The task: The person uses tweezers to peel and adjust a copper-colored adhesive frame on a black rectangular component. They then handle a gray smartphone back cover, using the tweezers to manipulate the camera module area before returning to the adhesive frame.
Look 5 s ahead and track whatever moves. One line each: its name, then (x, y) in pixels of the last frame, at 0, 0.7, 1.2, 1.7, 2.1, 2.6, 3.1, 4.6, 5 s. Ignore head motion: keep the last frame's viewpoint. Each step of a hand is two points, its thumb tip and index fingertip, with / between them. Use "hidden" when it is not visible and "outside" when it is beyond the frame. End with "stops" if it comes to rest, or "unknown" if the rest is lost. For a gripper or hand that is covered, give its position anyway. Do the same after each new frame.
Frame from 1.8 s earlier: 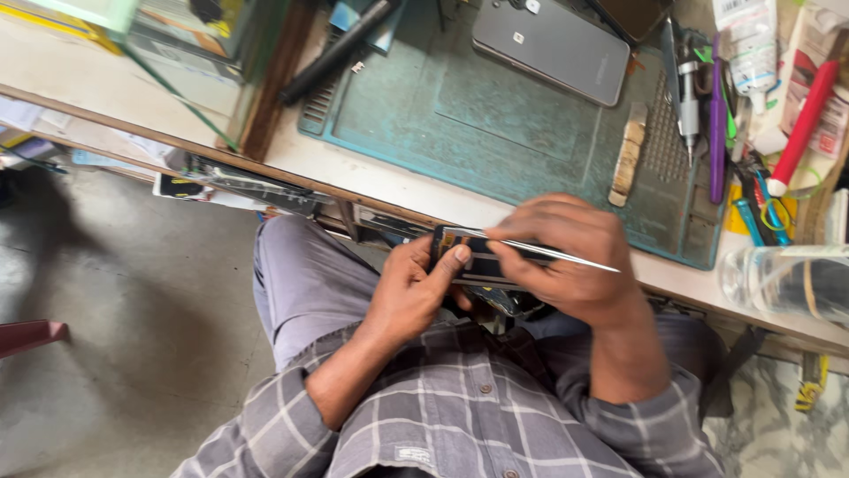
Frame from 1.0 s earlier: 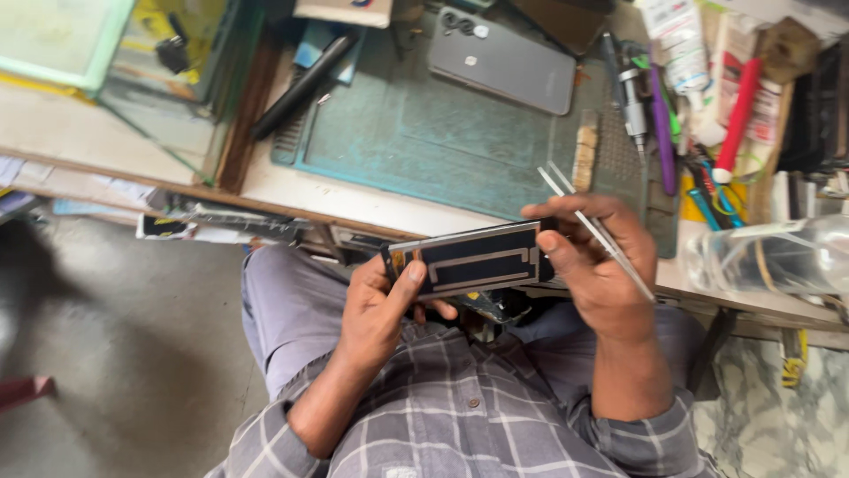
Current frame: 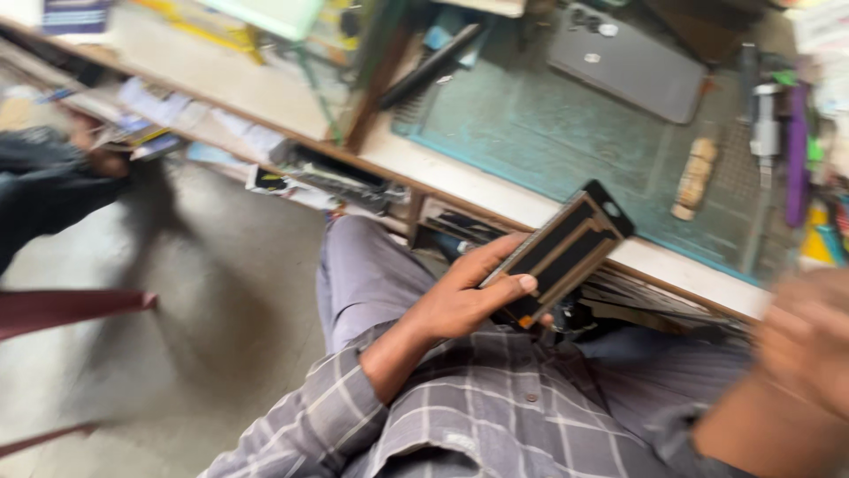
black phone display assembly with copper strips: (557, 255) (560, 265) (566, 275) (571, 272) (567, 273) (562, 276) (566, 269) (552, 252) (535, 246)
silver metal tweezers: (691, 251) (676, 273) (682, 281) (701, 260) (686, 270) (670, 285) (656, 291) (673, 263) (649, 266)
left hand: (528, 281)/(550, 248) (537, 293)/(556, 229) (546, 305)/(575, 238) (550, 304)/(580, 232) (544, 303)/(577, 237) (545, 302)/(571, 236) (549, 294)/(570, 233) (488, 235)/(531, 251) (512, 238)/(518, 244)
right hand: outside/(818, 223) (614, 251)/(631, 234) (607, 252)/(622, 243) (634, 228)/(652, 221) (619, 234)/(633, 226) (601, 252)/(613, 243) (583, 264)/(594, 253) (613, 252)/(626, 234) (598, 251)/(604, 236)

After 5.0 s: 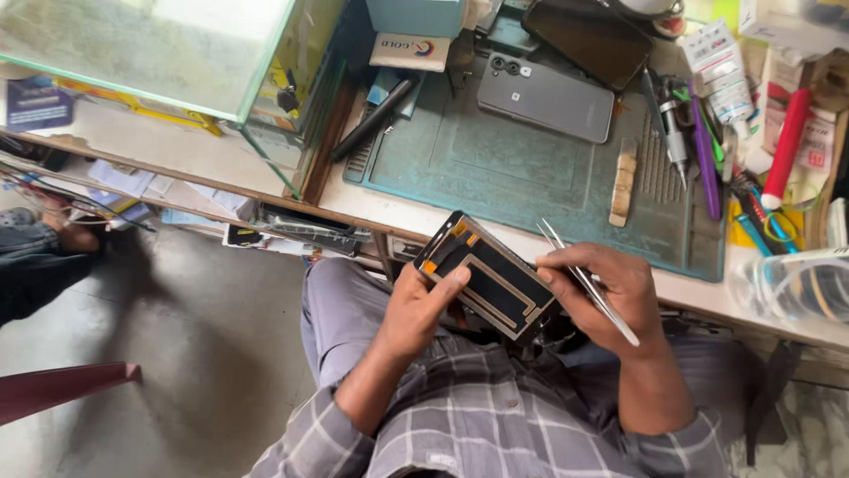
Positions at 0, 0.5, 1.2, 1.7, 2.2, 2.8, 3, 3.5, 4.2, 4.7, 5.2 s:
black phone display assembly with copper strips: (488, 278) (481, 275) (483, 279) (468, 266) (507, 241) (508, 227) (502, 216) (497, 204) (478, 218) (476, 223) (476, 231)
silver metal tweezers: (589, 283) (575, 277) (625, 250) (580, 232) (569, 234) (575, 230) (571, 209) (565, 223) (607, 215) (632, 208) (590, 216)
left hand: (465, 273)/(474, 277) (465, 265)/(471, 253) (465, 263)/(474, 264) (462, 242)/(468, 228) (516, 220)/(505, 186) (526, 200)/(522, 182) (520, 189)/(516, 171) (514, 176)/(503, 145) (502, 192)/(505, 143) (501, 199)/(509, 146) (503, 209)/(514, 152)
right hand: (544, 275)/(546, 261) (543, 261)/(539, 248) (574, 252)/(558, 225) (548, 219)/(549, 196) (537, 217)/(544, 200) (548, 209)/(549, 193) (548, 188)/(554, 179) (542, 201)/(547, 188) (570, 200)/(571, 171) (614, 200)/(596, 177) (549, 211)/(546, 199)

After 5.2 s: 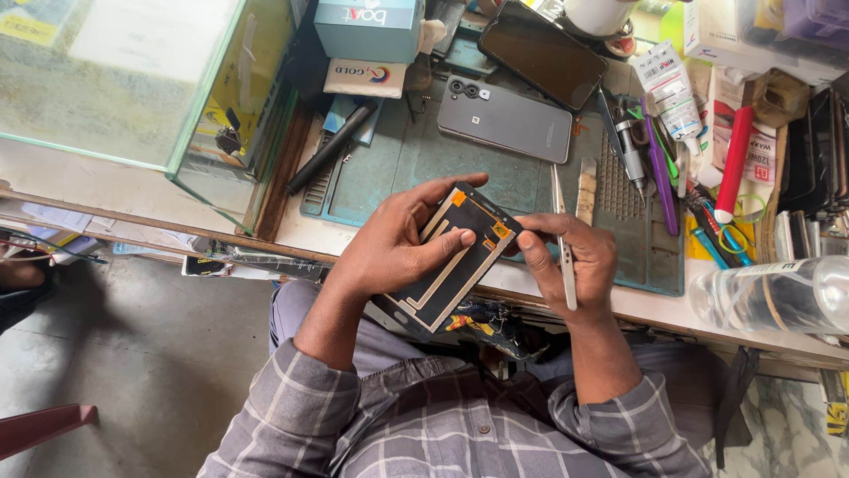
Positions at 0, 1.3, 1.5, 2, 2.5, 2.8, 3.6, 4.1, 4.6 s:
black phone display assembly with copper strips: (448, 259) (442, 263) (445, 261) (441, 264) (467, 249) (464, 248) (468, 246) (456, 253) (465, 244)
silver metal tweezers: (564, 239) (554, 239) (554, 239) (561, 239) (578, 230) (568, 232) (572, 231) (574, 224) (568, 224)
left hand: (474, 237)/(484, 177) (471, 247)/(486, 183) (471, 249)/(485, 183) (467, 245)/(480, 182) (481, 252)/(489, 189) (477, 255)/(489, 195) (480, 253)/(493, 198) (475, 251)/(488, 193) (476, 252)/(487, 191)
right hand: (522, 235)/(520, 221) (524, 229)/(522, 238) (524, 230)/(520, 240) (540, 242)/(531, 246) (546, 230)/(543, 236) (546, 229)/(541, 244) (546, 232)/(539, 238) (553, 225)/(549, 240) (546, 233)/(541, 231)

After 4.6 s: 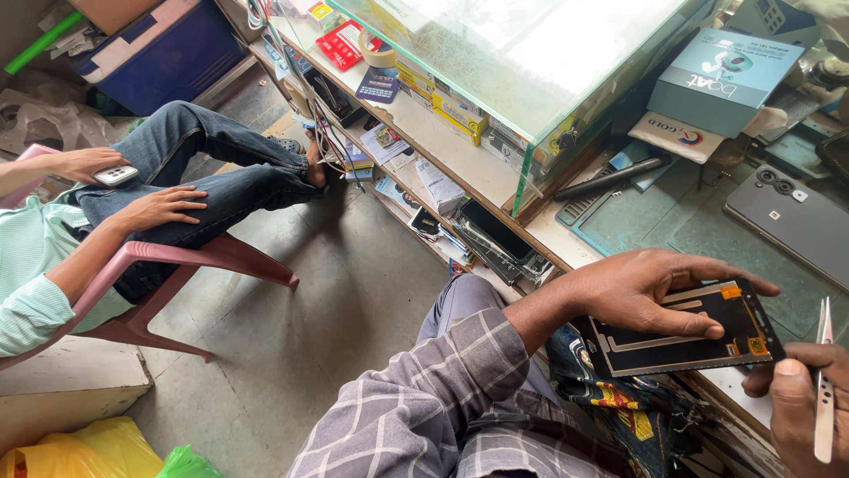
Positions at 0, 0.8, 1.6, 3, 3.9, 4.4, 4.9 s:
black phone display assembly with copper strips: (685, 328) (662, 321) (653, 333) (643, 362) (711, 348) (750, 327) (742, 327)
silver metal tweezers: (824, 377) (836, 382) (792, 381) (782, 368) outside outside outside
left hand: (716, 336)/(759, 288) (701, 316)/(739, 267) (705, 337)/(745, 287) (679, 383)/(697, 353) (700, 340)/(731, 318) (692, 280)/(706, 265) (694, 283)/(703, 267)
right hand: (787, 370)/(775, 366) (806, 364)/(782, 371) (766, 343)/(737, 370) (739, 342)/(726, 353) (833, 350)/(819, 356) outside outside

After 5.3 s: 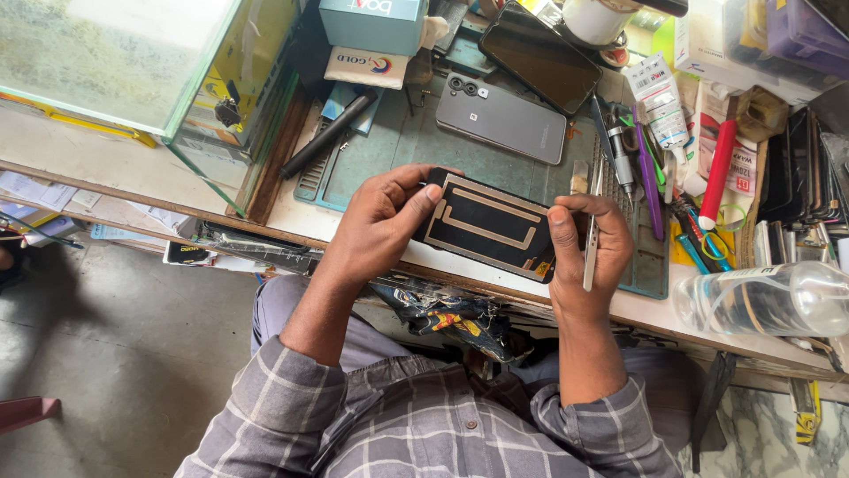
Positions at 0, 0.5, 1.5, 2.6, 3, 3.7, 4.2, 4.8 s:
silver metal tweezers: (593, 226) (599, 228) (597, 231) stops
left hand: (438, 187)/(456, 176) (410, 178)/(443, 158) (426, 184)/(442, 176) (421, 191)/(434, 194) (424, 190)/(431, 195) (421, 192)/(438, 195) (423, 192)/(428, 202) (423, 196)/(438, 191)

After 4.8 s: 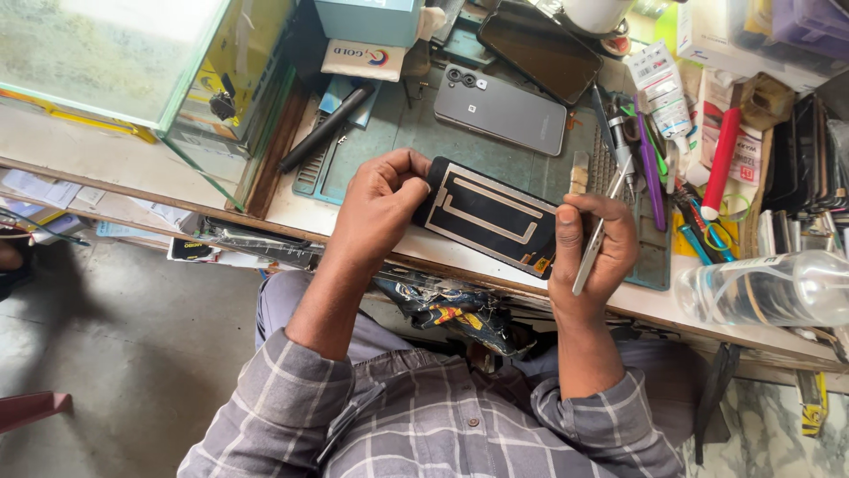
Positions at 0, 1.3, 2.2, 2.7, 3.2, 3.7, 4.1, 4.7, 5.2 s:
black phone display assembly with copper strips: (491, 218) (455, 210) (445, 212) (445, 211) (449, 213) (460, 214) (470, 214) (472, 203) (471, 204)
silver metal tweezers: (602, 226) (567, 229) (562, 229) (560, 254) (553, 254) (551, 258) (555, 260) (569, 261) (550, 247)
left hand: (424, 187)/(440, 182) (438, 188)/(409, 154) (428, 171)/(409, 141) (428, 173)/(411, 138) (432, 172)/(416, 138) (451, 165)/(436, 136) (461, 165)/(444, 144) (461, 157)/(448, 127) (460, 159)/(449, 131)
right hand: (564, 210)/(573, 203) (510, 224)/(533, 193) (569, 227)/(535, 193) (520, 238)/(520, 217) (518, 238)/(517, 219) (518, 241)/(518, 216) (525, 242)/(531, 215) (532, 245)/(536, 233) (516, 229)/(527, 218)

